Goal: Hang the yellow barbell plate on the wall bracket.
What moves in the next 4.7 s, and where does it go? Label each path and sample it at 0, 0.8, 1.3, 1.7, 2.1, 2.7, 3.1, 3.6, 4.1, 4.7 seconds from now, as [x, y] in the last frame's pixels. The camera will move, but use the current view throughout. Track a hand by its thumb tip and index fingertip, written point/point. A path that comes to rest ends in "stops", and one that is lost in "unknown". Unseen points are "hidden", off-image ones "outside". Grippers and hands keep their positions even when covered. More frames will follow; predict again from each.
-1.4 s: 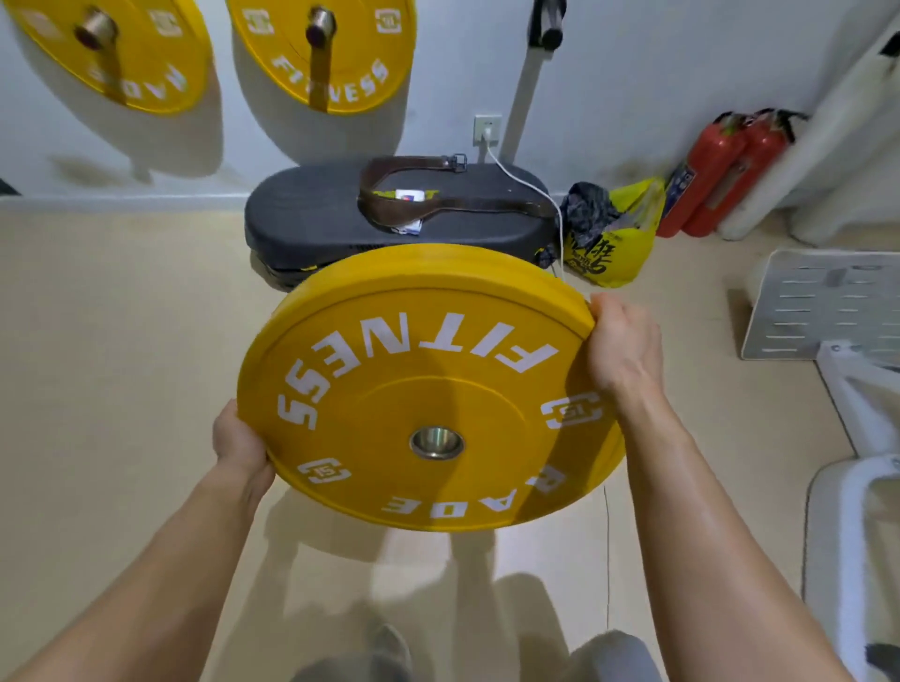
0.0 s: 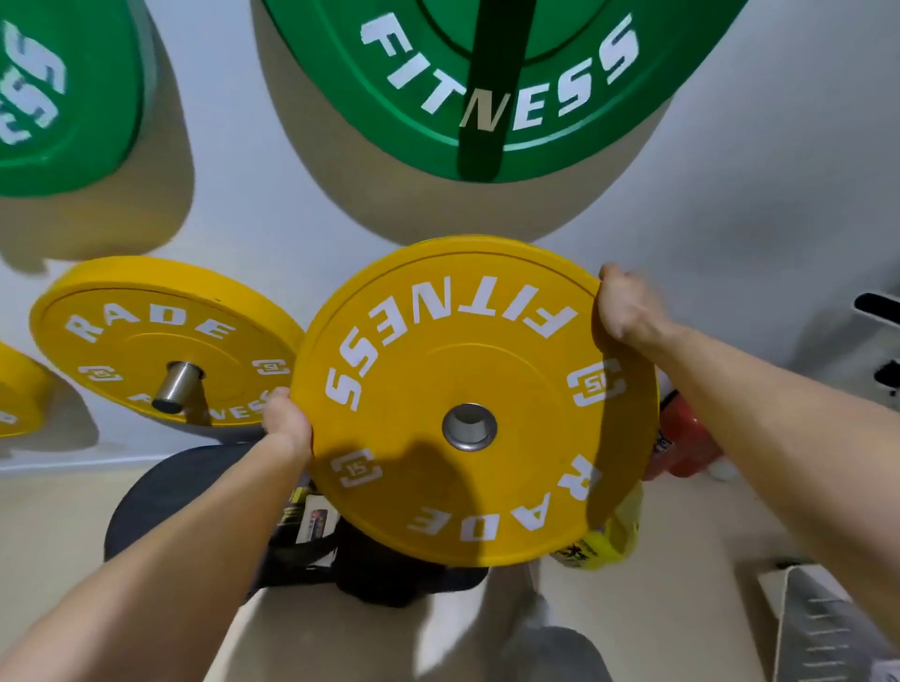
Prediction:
yellow barbell plate: [472, 405] [480, 381] [476, 361] [474, 351] [479, 351] [478, 320] [480, 307] [479, 311] [474, 310] [477, 317]
left hand: [285, 390]/[300, 397] [349, 394]/[358, 396] [388, 354]/[404, 374] [385, 360]/[404, 371] [395, 359]/[414, 366] [388, 325]/[417, 346] [395, 319]/[388, 302] [397, 332]/[378, 289] [427, 304]/[432, 262] [373, 331]/[382, 284]
right hand: [614, 273]/[607, 288] [567, 282]/[561, 297] [497, 287]/[511, 298] [559, 306]/[585, 293] [592, 321]/[575, 370] [573, 274]/[551, 323] [519, 296]/[552, 262] [503, 323]/[534, 262] [552, 300]/[552, 259] [577, 316]/[572, 285]

